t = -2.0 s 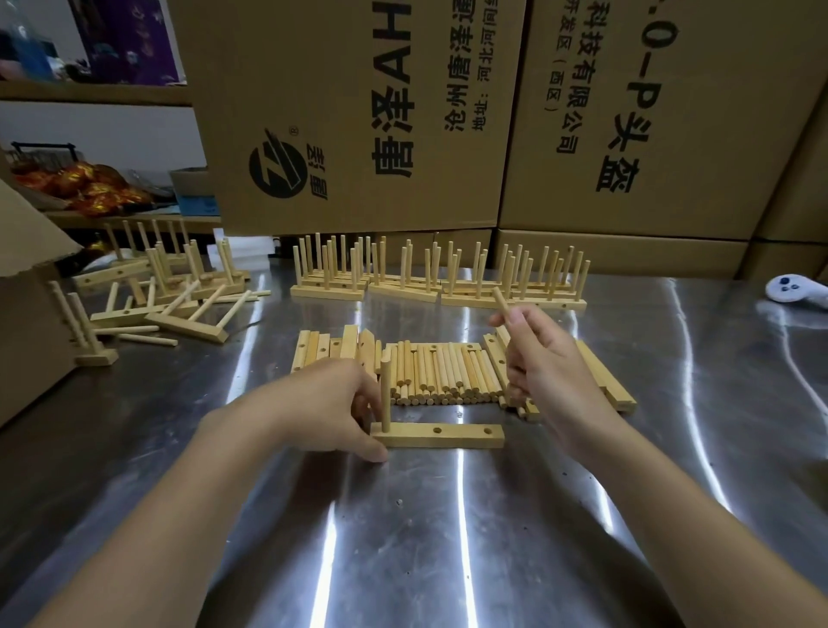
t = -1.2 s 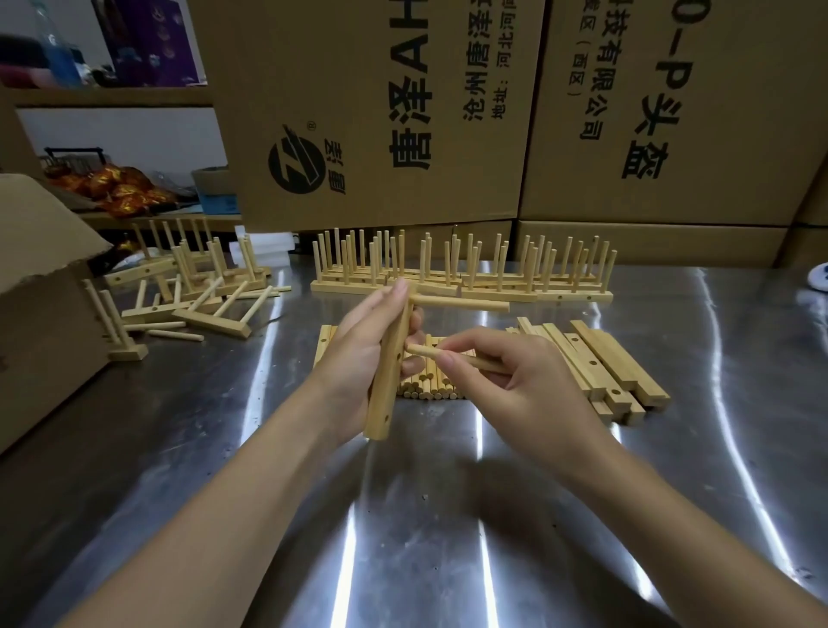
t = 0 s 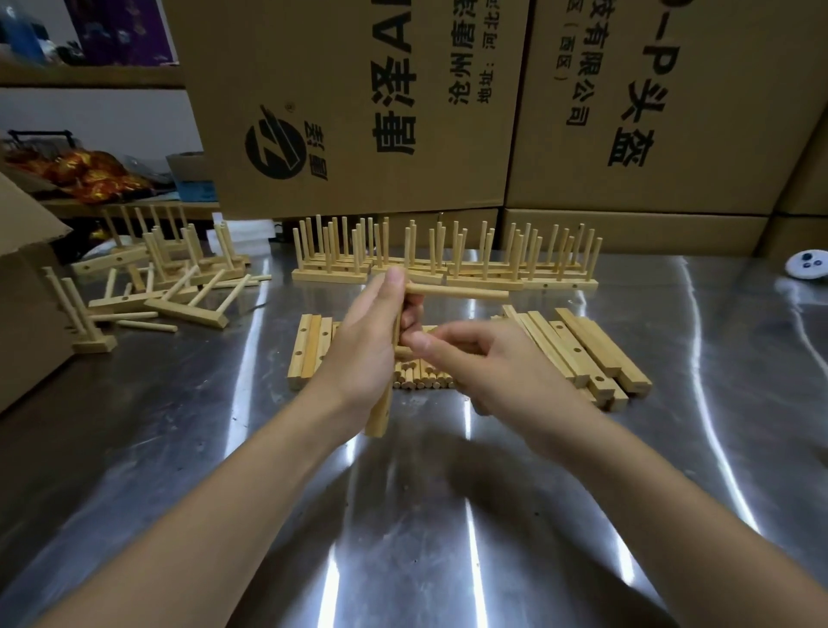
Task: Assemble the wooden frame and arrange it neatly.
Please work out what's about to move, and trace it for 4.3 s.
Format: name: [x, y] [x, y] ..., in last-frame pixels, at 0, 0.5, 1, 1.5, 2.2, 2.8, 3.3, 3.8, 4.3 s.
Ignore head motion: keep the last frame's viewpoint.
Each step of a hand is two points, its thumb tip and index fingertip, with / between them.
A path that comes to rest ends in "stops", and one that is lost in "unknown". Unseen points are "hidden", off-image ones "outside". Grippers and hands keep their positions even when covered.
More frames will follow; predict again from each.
wooden base bar with three holes: [387, 363] [391, 375] [392, 380] [392, 383] [344, 353] stops
wooden dowel: [457, 291] [467, 324] [478, 327] [478, 331] [400, 288] [389, 282] stops
wooden dowel: [446, 356] [448, 384] [458, 391] [459, 394] [398, 344] [389, 334] stops
left hand: [397, 267]/[419, 311] [414, 289]/[436, 334] [430, 288]/[442, 338] [431, 288]/[431, 343] [349, 266]/[366, 310] [348, 275]/[357, 298] [348, 276]/[354, 302] stops
right hand: [418, 337]/[410, 357] [452, 326]/[443, 324] [455, 322]/[449, 346] [450, 320]/[449, 356] [539, 282]/[514, 301] [494, 380]/[493, 343] [499, 355]/[498, 343] [492, 372]/[490, 345] [476, 375]/[474, 355]

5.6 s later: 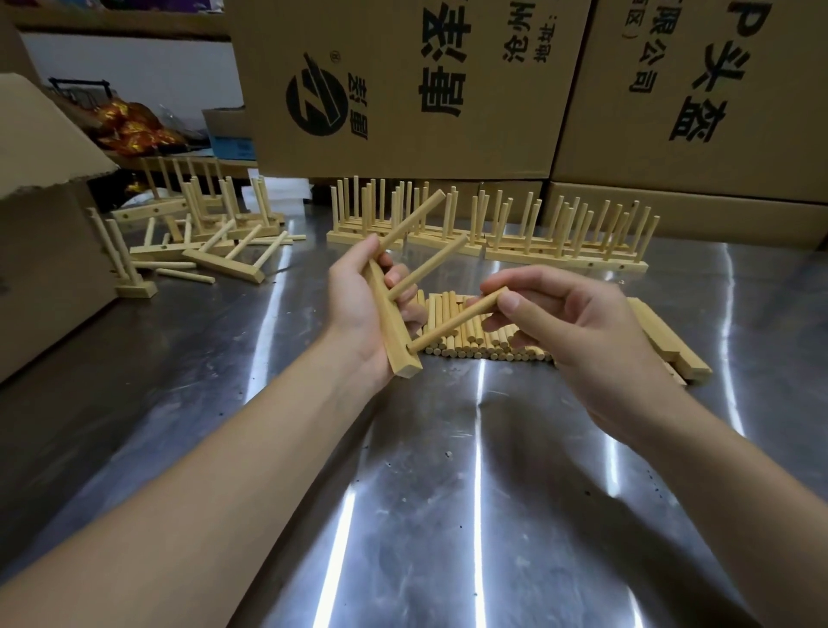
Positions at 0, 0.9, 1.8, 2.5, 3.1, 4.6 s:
wooden base bar with three holes: [389, 315] [404, 319] [403, 301] [398, 312] [402, 307] [435, 252]
wooden dowel: [411, 220] [451, 222] [464, 216] [452, 236] [463, 229] [402, 163]
wooden dowel: [428, 265] [457, 282] [465, 288] [453, 295] [463, 293] [458, 194]
wooden dowel: [458, 320] [473, 358] [467, 360] [458, 360] [464, 361] [521, 221]
left hand: [384, 237]/[393, 265] [409, 226]/[419, 260] [388, 190]/[413, 255] [392, 211]/[407, 264] [395, 198]/[413, 255] [360, 208]/[414, 218]
right hand: [505, 299]/[487, 289] [459, 348]/[460, 380] [447, 345]/[447, 390] [437, 367]/[431, 377] [424, 361]/[432, 398] [490, 290]/[481, 292]

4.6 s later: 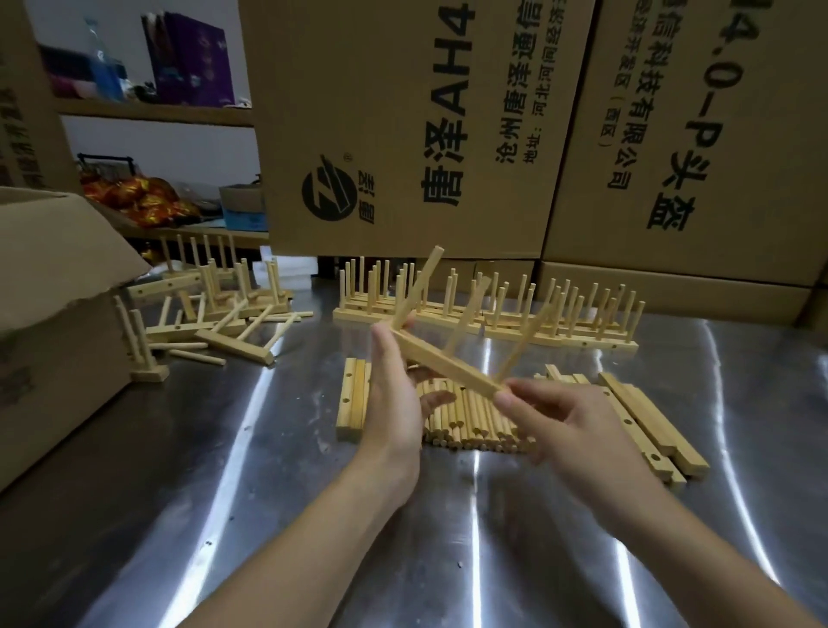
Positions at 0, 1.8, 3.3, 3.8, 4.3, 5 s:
wooden base bar with three holes: [446, 364] hidden [534, 343] stops
wooden dowel: [418, 286] hidden [511, 313] stops
wooden dowel: [467, 315] hidden [538, 315] stops
wooden dowel: [524, 342] hidden [567, 320] stops
wooden base bar with three holes: [345, 394] [345, 394] [346, 389] [332, 382] [357, 352] [475, 391]

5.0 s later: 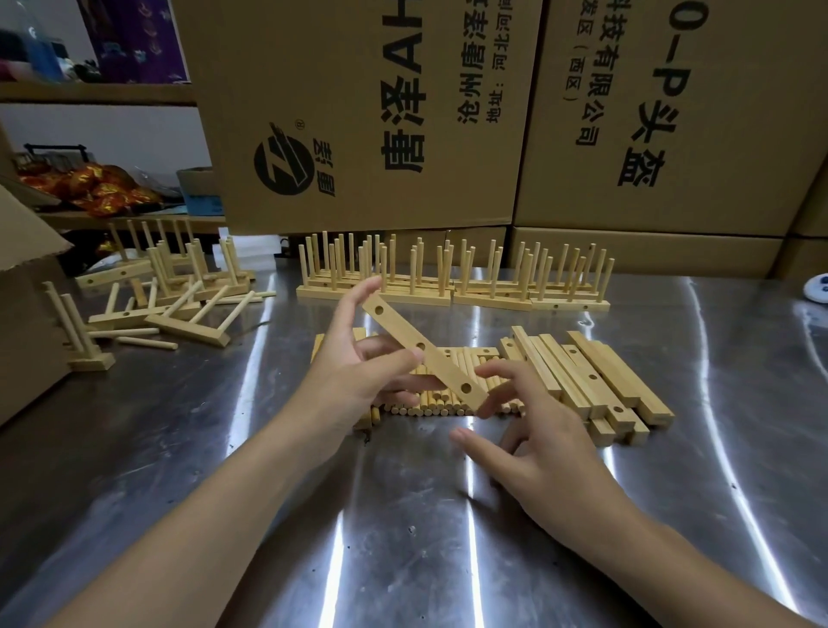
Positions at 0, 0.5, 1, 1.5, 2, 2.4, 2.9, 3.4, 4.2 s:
wooden base bar with three holes: [424, 352] [443, 356] [462, 380] [453, 431] stops
left hand: [422, 353]/[390, 283] [397, 338]/[406, 315] [413, 390]/[413, 372] [418, 392]/[398, 398] [361, 335]/[337, 375] [364, 333]/[345, 376] [420, 388]/[416, 354] [420, 380]/[421, 363] [431, 323]/[458, 348]
right hand: [454, 435]/[472, 375] [487, 404]/[494, 381] [518, 388]/[515, 366] [506, 424]/[510, 424] [560, 366]/[566, 403] [523, 403]/[515, 389] [508, 404]/[501, 391] [507, 406]/[498, 397] [460, 436]/[469, 426]

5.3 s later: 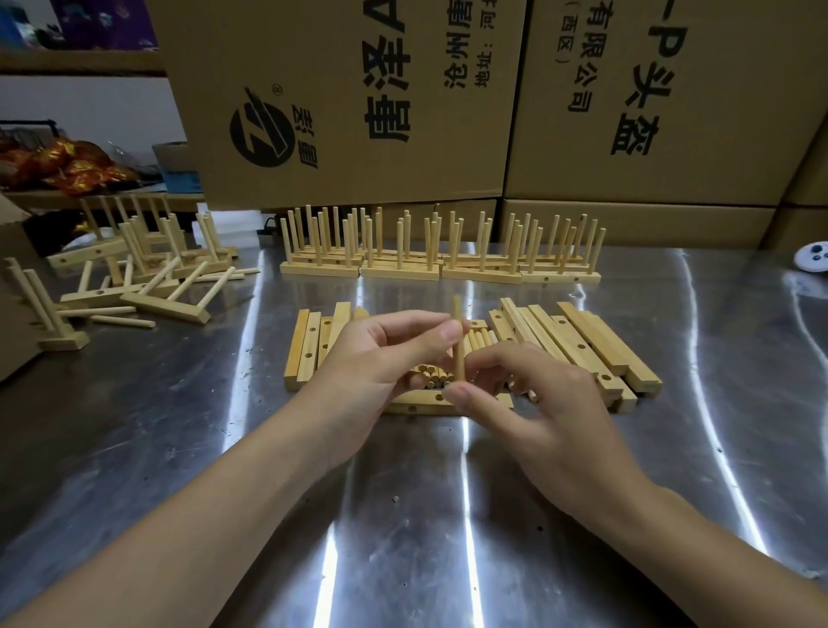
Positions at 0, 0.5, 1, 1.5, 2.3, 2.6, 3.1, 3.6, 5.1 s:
wooden base bar with three holes: [442, 403] [443, 403] [441, 405] [444, 406] [445, 407] [463, 423] [469, 424] [471, 423] [461, 425]
wooden dowel: [458, 339] [514, 356] [502, 364] [501, 364] [501, 367] [522, 373] [522, 371] [524, 372] [511, 364]
left hand: [452, 325]/[465, 323] [456, 408]/[462, 382] [450, 403]/[462, 383] [451, 403]/[462, 388] [448, 405]/[462, 390] [468, 427]/[471, 414] [469, 429]/[472, 417] stops
right hand: [451, 390]/[457, 383] [511, 358]/[504, 351] [504, 368]/[491, 365] [494, 346]/[490, 325] [487, 343]/[490, 339] [520, 314]/[505, 364] [522, 338]/[532, 363] [518, 340]/[535, 369] [491, 349]/[529, 365]

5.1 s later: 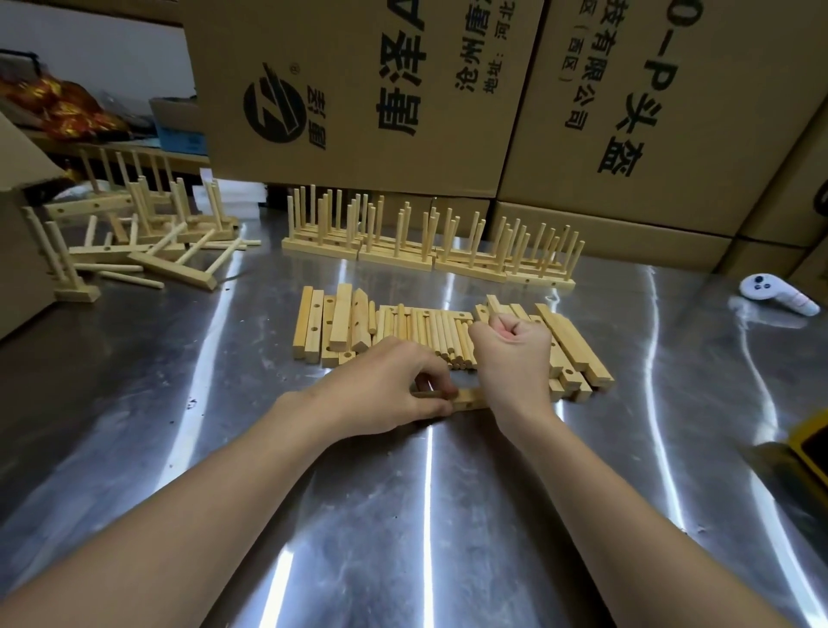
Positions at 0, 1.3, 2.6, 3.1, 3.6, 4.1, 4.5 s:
wooden base bar with three holes: [446, 400] [424, 375] [424, 385] stops
wooden dowel: [494, 352] [388, 313] [381, 345] stops
wooden dowel: hidden hidden hidden [438, 286] [442, 286] [447, 342] [440, 356]
left hand: [452, 409]/[454, 396] [394, 327]/[399, 317] [390, 393]/[372, 380] [396, 284]/[396, 267] [402, 294]/[407, 282] [417, 353]/[419, 304] [396, 392]/[402, 359]
right hand: [477, 339]/[509, 354] [498, 319]/[477, 317] [459, 340]/[468, 348] [479, 299]/[474, 304] [486, 291]/[481, 284] [475, 296]/[449, 326] [456, 311]/[439, 344]

